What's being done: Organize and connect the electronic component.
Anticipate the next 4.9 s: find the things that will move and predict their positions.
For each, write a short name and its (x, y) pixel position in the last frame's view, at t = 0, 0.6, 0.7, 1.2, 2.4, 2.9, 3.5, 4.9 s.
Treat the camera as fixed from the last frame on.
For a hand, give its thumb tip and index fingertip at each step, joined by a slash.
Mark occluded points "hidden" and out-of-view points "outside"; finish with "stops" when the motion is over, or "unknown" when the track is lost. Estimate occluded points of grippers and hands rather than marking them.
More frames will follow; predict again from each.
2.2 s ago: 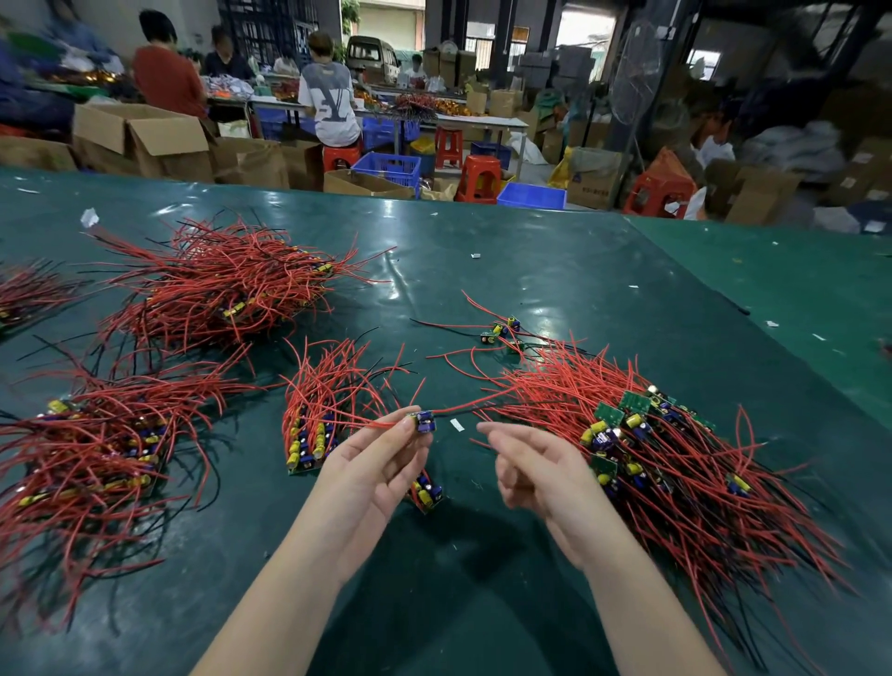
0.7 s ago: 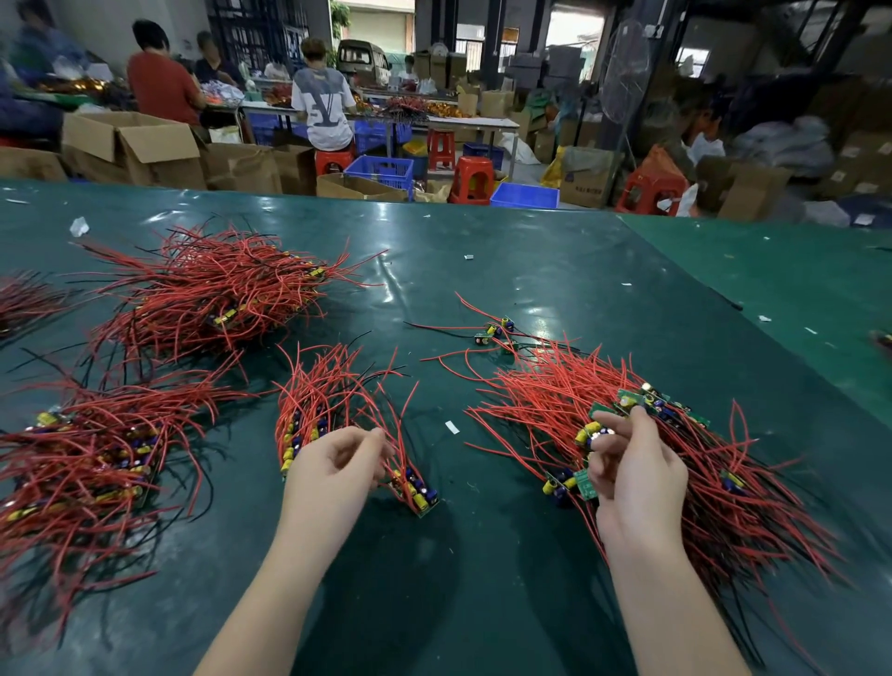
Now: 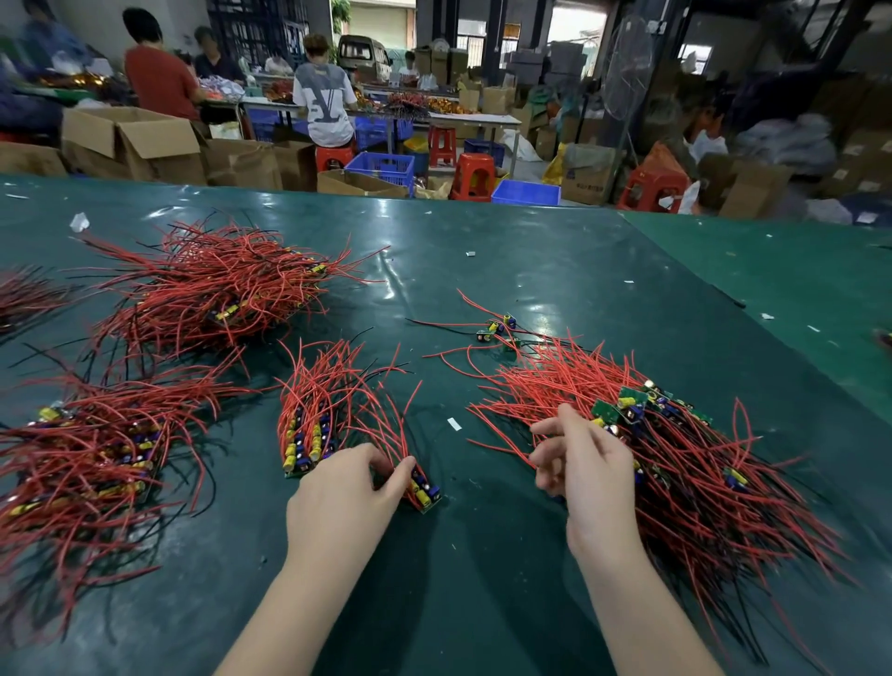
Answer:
strip of circuit boards with red and black wires: (417, 486) (437, 441) (443, 436) (451, 448) (454, 459) (452, 463) (426, 442) (393, 418)
small circuit board with red and black wires: hidden hidden hidden hidden hidden hidden (502, 426) (456, 448)
left hand: (411, 447)/(389, 475) (410, 428)/(422, 439) (400, 425)/(415, 427) (416, 453)/(433, 440) (445, 471)/(457, 449) (440, 474)/(451, 456) (419, 453)/(424, 435) (440, 446)/(446, 437)
right hand: (563, 405)/(535, 434) (437, 470)/(441, 459) (449, 463)/(450, 457) (473, 450)/(462, 443) (464, 463)/(452, 460) (468, 465)/(457, 466) (500, 429)/(492, 427) (460, 445)/(460, 438)

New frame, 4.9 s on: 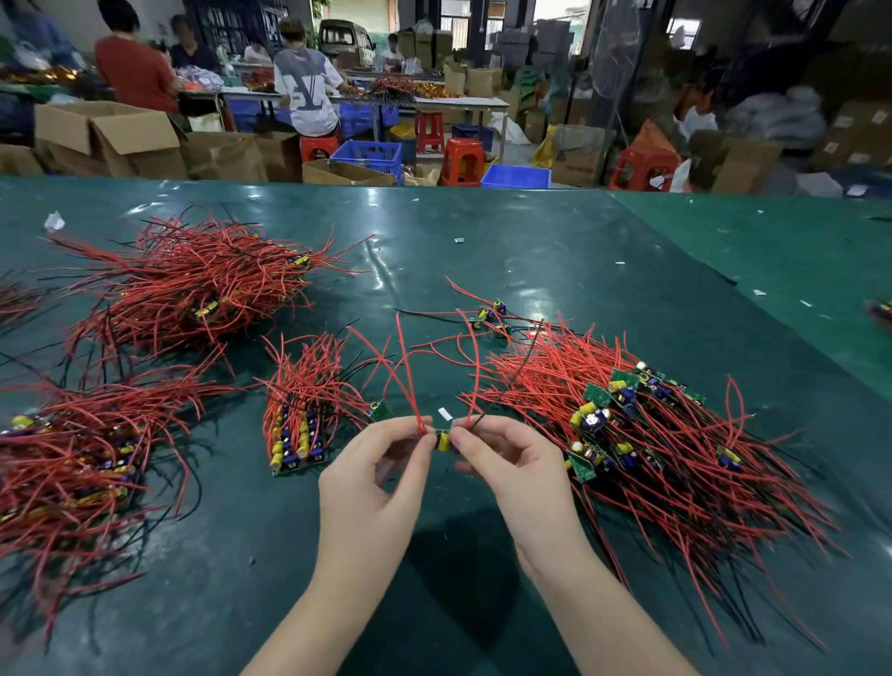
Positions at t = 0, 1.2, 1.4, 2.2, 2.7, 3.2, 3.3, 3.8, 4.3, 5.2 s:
left hand: (429, 438)/(434, 429) (413, 434)/(421, 425) (409, 430)/(416, 423) (401, 433)/(411, 426) (397, 432)/(404, 422) (389, 438)/(393, 432) (396, 435)/(403, 430) (369, 417)/(364, 405) (342, 407)/(339, 396) (311, 398)/(319, 391)
right hand: (450, 437)/(450, 429) (439, 454)/(436, 429) (434, 461)/(437, 443) (442, 455)/(446, 437) (437, 460)/(441, 444) (446, 462)/(441, 447) (442, 459)/(443, 446) (434, 455)/(437, 446) (445, 453)/(438, 446) (447, 460)/(438, 449)

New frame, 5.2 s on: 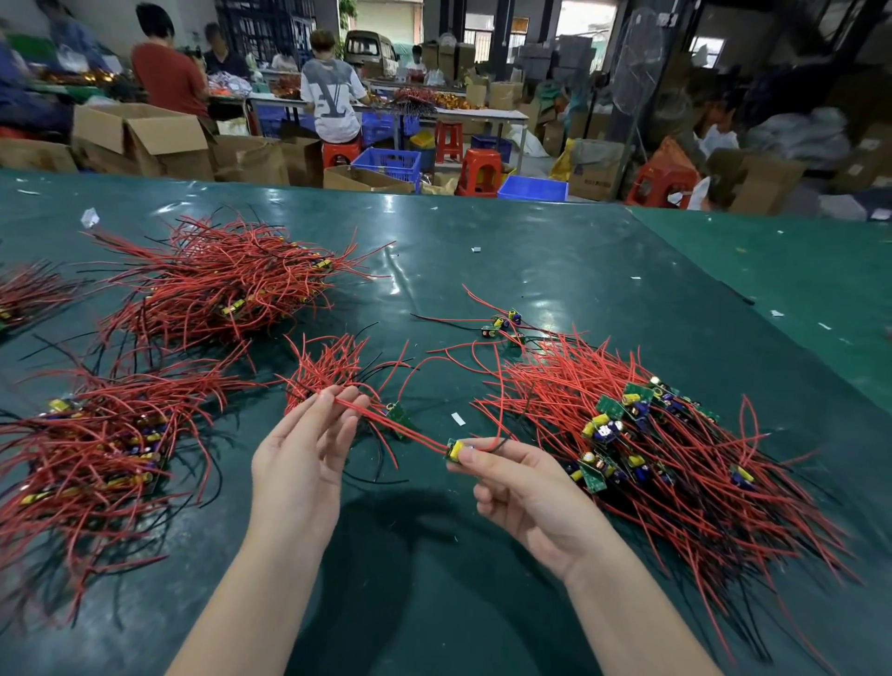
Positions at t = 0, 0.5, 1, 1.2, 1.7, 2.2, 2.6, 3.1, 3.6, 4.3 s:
left hand: (330, 396)/(337, 390) (338, 386)/(356, 379) (369, 399)/(383, 387) (366, 401)/(371, 389) (390, 413)/(385, 396) (405, 424)/(400, 411) (401, 429)/(411, 418) (371, 410)/(370, 393) (357, 404)/(356, 391) (324, 391)/(333, 382)
right hand: (460, 462)/(451, 452) (461, 463)/(455, 449) (463, 458)/(453, 449) (461, 458)/(453, 452) (457, 467)/(448, 454) (446, 468)/(446, 452) (442, 469)/(443, 449) (450, 461)/(443, 447) stops

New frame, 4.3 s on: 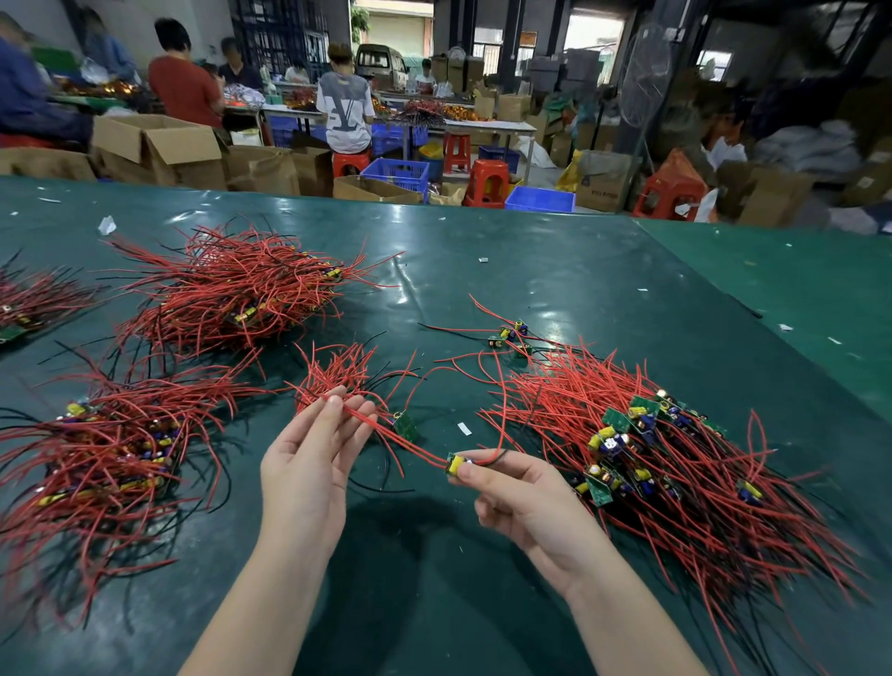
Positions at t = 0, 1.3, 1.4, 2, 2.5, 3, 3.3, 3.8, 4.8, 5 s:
left hand: (335, 401)/(343, 392) (450, 465)/(455, 445) (446, 464)/(454, 448) (453, 474)/(456, 457) (452, 463)/(460, 449) (455, 470)/(462, 457) (454, 470)/(459, 453) stops
right hand: (460, 478)/(450, 463) (461, 463)/(448, 453) (465, 459)/(452, 442) (471, 463)/(471, 450) (479, 466)/(481, 456) (480, 461)/(489, 456) (480, 461)/(487, 454) (478, 458)/(490, 453) (488, 443)/(490, 447) (486, 446)/(486, 444)

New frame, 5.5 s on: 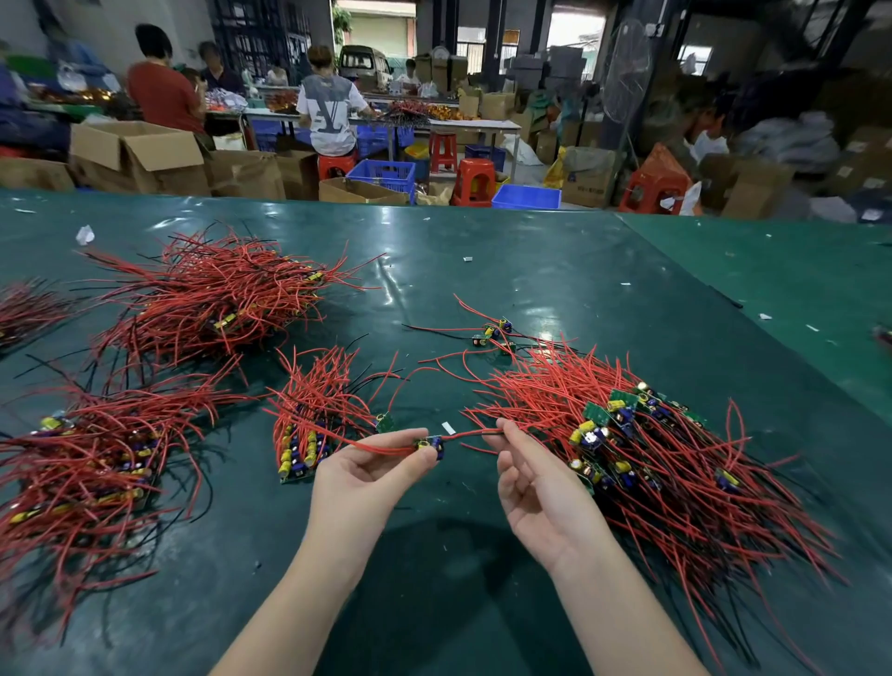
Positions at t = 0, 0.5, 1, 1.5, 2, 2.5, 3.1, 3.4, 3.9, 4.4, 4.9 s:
small circuit board with red and black wires: (432, 446) (440, 456) (426, 442) (417, 439) (414, 436) (423, 446) (428, 446) (437, 445) (453, 442) (447, 443) (447, 436)
left hand: (432, 457)/(425, 429) (444, 469)/(442, 443) (429, 454)/(424, 432) (404, 446)/(412, 433) (403, 444)/(411, 433) (412, 451)/(422, 441) (415, 452)/(424, 436) (420, 450)/(436, 435) (409, 442)/(425, 432) (396, 436)/(402, 421) (384, 427)/(395, 418)
right hand: (498, 425)/(491, 426) (507, 429)/(497, 429) (517, 416)/(508, 415) (525, 416)/(520, 399) (527, 416)/(523, 407) (557, 399)/(543, 389) (577, 388)/(553, 383) (477, 436)/(463, 407) (455, 459)/(449, 443) (447, 465)/(442, 447) (447, 457)/(441, 442)

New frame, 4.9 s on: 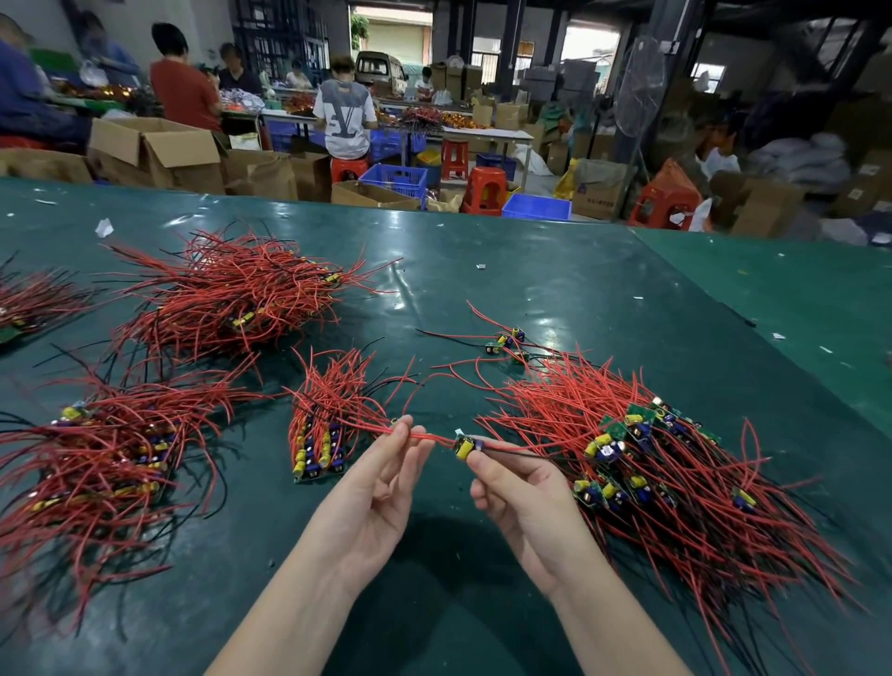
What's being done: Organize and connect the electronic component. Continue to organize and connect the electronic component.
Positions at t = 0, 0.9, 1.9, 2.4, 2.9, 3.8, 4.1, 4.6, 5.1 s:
strip of circuit boards with red and black wires: (404, 431) (404, 431) (404, 431) (404, 431) (403, 438) (402, 446) (431, 458) (419, 472) (438, 466)
left hand: (404, 434)/(415, 426) (363, 413)/(376, 408) (371, 430)/(392, 425) (338, 414)/(360, 414) (401, 458)/(401, 421) (414, 460)/(413, 417) (422, 465)/(410, 457) (429, 478)/(438, 470) (413, 444)/(421, 434)
right hand: (467, 467)/(460, 452) (490, 457)/(483, 439) (635, 424)/(664, 428) (628, 428)/(641, 402) (594, 431)/(600, 399) (538, 447)/(530, 428) (529, 455)/(518, 437) (517, 460)/(506, 447) (489, 468)/(476, 465)

